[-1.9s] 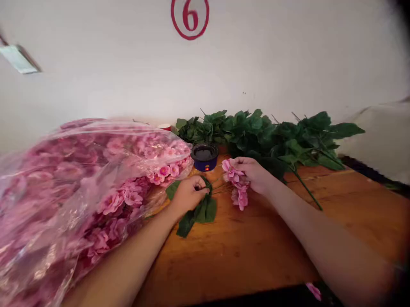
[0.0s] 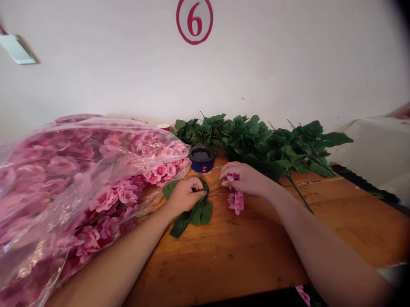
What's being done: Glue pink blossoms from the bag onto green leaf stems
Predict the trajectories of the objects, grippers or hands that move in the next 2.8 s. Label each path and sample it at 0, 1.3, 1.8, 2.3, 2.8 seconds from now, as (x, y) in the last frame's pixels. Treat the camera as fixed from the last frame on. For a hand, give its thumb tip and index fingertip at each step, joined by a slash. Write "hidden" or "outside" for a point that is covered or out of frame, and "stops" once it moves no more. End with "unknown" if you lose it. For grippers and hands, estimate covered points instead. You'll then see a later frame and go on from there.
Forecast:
pink blossom cluster: (233, 181) (230, 181) (228, 184) (226, 185) (224, 184)
right hand: (224, 183)/(220, 181) (219, 185)/(220, 187) stops

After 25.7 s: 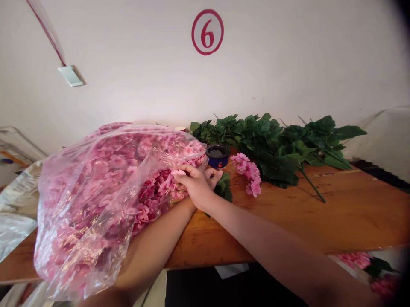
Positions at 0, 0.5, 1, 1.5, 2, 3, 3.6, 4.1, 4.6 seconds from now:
pink blossom cluster: hidden (177, 177) (203, 157) (227, 159) (222, 164) (221, 168) (223, 175) (214, 175) (211, 178)

